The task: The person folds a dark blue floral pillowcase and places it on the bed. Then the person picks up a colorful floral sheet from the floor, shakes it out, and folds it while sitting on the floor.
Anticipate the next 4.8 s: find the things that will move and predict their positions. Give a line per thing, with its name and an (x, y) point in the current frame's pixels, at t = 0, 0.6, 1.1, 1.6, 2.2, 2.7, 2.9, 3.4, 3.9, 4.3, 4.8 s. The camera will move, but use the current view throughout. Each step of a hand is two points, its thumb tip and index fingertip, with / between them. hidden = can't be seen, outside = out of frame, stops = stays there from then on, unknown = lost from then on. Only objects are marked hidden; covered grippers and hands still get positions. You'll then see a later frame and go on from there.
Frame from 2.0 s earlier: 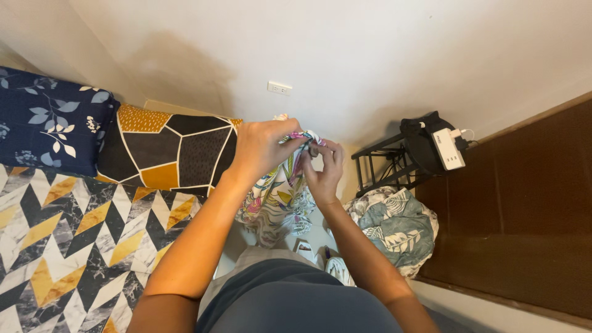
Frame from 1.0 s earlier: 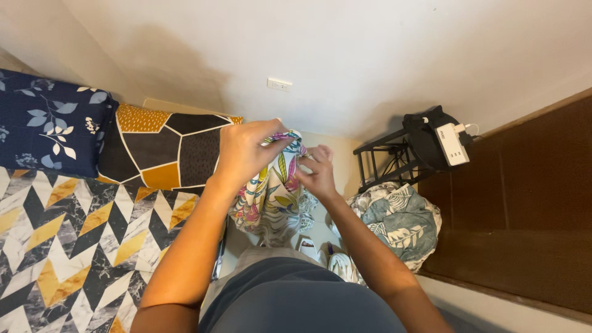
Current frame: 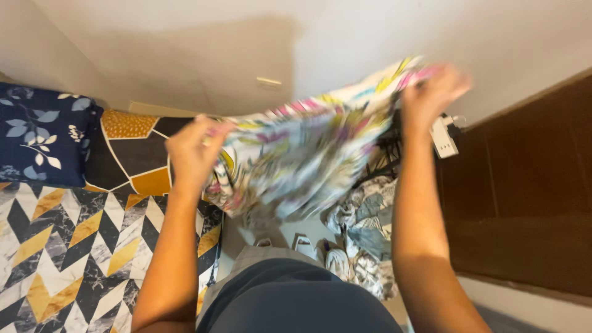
colorful floral sheet: (301, 153) (262, 156) (288, 200) (287, 195) (280, 158) (228, 157) (224, 161) (268, 174) (292, 197) stops
left hand: (232, 125)/(222, 125) (172, 105)/(170, 113) (304, 183)/(307, 145) (303, 165)/(306, 147) (230, 110)/(227, 107) (67, 71)/(74, 64) (35, 92)/(58, 89) (273, 149)/(265, 141) (291, 175)/(294, 166) (292, 175)/(300, 160) (284, 181)/(288, 169)
right hand: (418, 81)/(429, 71) (357, 156)/(357, 151) (304, 179)/(298, 165) (317, 172)/(323, 166) (341, 142)/(346, 129) (368, 193)/(370, 181) (413, 171)/(417, 168) (320, 159)/(317, 150) (315, 178)/(299, 158) (328, 179)/(322, 171) (343, 153)/(340, 151)

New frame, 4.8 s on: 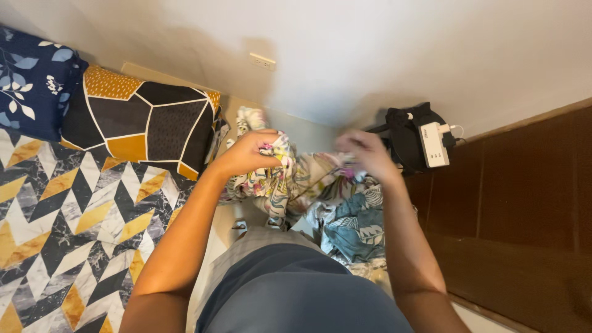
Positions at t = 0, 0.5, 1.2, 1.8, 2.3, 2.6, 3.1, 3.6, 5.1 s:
colorful floral sheet: (287, 178) (278, 170) (276, 169) (265, 156) (236, 139) (238, 145) (253, 154) (290, 174) (289, 179)
left hand: (280, 164)/(285, 152) (260, 152)/(254, 140) (264, 139)/(257, 127) (209, 108)/(200, 109) (64, 90)/(64, 96) (19, 108)/(38, 95) (294, 154)/(297, 135) (275, 151)/(288, 135) (278, 157)/(298, 149)
right hand: (343, 143)/(341, 140) (319, 129)/(320, 127) (289, 139)/(290, 136) (327, 137)/(326, 126) (413, 142)/(415, 133) (443, 149)/(449, 144) (314, 133)/(315, 119) (340, 136)/(341, 127) (324, 154)/(315, 140)

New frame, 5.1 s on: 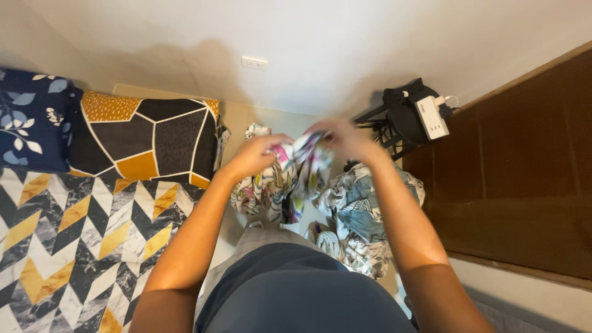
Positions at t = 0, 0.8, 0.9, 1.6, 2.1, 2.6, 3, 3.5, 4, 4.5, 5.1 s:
colorful floral sheet: (287, 176) (273, 170) (269, 170) (263, 157) (261, 155) (236, 121) (198, 131) (212, 131) (229, 136) (240, 156) (285, 149)
left hand: (273, 155)/(291, 145) (188, 141)/(188, 141) (173, 122)/(173, 123) (268, 115)/(296, 72) (267, 99)/(279, 87) (160, 45)/(149, 24) (4, 35)/outside (165, 49)/(166, 24) (194, 75)/(192, 69) (245, 109)/(255, 97) (275, 163)/(263, 139)
right hand: (319, 146)/(308, 134) (426, 82)/(421, 74) (430, 84)/(425, 72) (293, 106)/(292, 104) (288, 130)/(289, 120) (335, 155)/(341, 147) (373, 162)/(372, 161) (333, 151)/(324, 135) (313, 110)/(308, 108) (318, 130)/(321, 91) (291, 113)/(286, 103)

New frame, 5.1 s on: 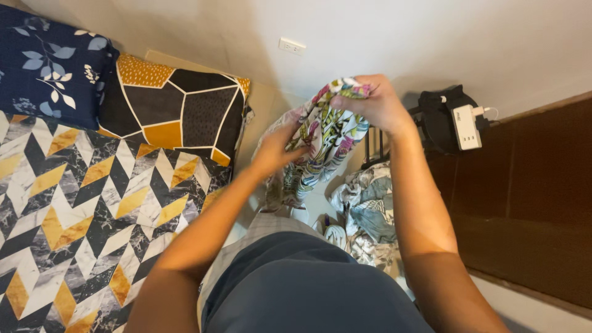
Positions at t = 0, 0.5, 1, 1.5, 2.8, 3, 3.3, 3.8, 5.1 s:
colorful floral sheet: (319, 139) (327, 133) (343, 123) (351, 133) (359, 115) (366, 108) (372, 101) (294, 127) (305, 126)
left hand: (304, 151)/(297, 126) (300, 157)/(306, 140) (225, 115)/(225, 103) (255, 189)/(243, 190) (243, 159)/(221, 145) (276, 172)/(239, 149) (278, 169)/(256, 152) (100, 123)/(107, 126) (143, 31)/(159, 38)
right hand: (335, 103)/(331, 93) (398, 65)/(373, 80) (498, 54)/(460, 58) (525, 62)/(489, 57) (519, 11)/(469, 18) (542, 0)/(485, 15) outside (524, 28)/(499, 37) (478, 97)/(478, 99)

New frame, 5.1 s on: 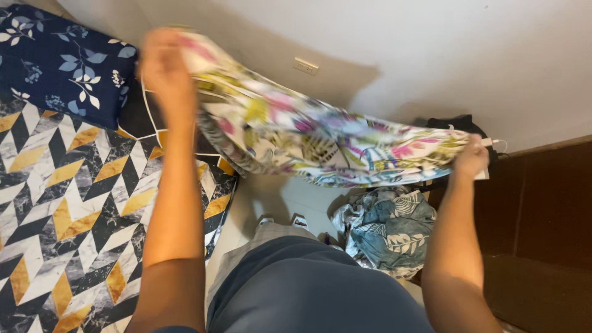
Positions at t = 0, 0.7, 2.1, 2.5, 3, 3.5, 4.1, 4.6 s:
colorful floral sheet: (310, 139) (322, 170) (356, 157) (387, 165) (375, 172) (375, 166) (390, 162) (362, 162)
left hand: (171, 39)/(184, 46) (342, 122)/(346, 127) (347, 164)/(342, 154) (289, 166)/(282, 160) (221, 152)/(213, 152) (196, 146)/(180, 122) (244, 135)/(242, 126) (376, 138)/(371, 121)
right hand: (477, 126)/(477, 128) (359, 132)/(361, 124) (407, 118)/(404, 107) outside outside (584, 58)/(585, 59) (549, 61)/(547, 61) (390, 131)/(387, 118)

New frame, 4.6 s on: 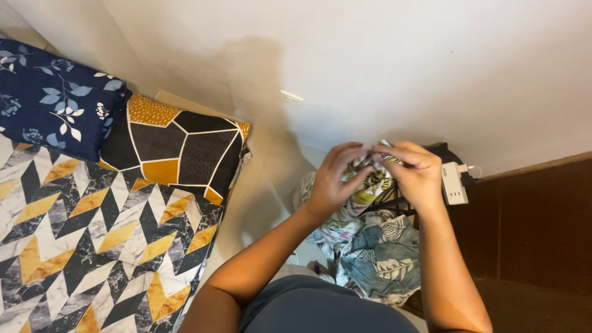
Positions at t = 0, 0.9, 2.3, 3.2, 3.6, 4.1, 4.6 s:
colorful floral sheet: (356, 190) (336, 194) (327, 179) (370, 183) (366, 183) (280, 158) (269, 179)
left hand: (369, 167)/(363, 151) (315, 174)/(312, 165) (275, 167)/(268, 168) (322, 184)/(323, 158) (257, 168)/(259, 163) (134, 175)/(144, 168) (284, 188)/(290, 187)
right hand: (381, 159)/(378, 147) (365, 153)/(371, 144) (406, 139)/(400, 132) (438, 136)/(433, 135) (495, 129)/(490, 125) (401, 86)/(422, 81) (325, 151)/(335, 151)

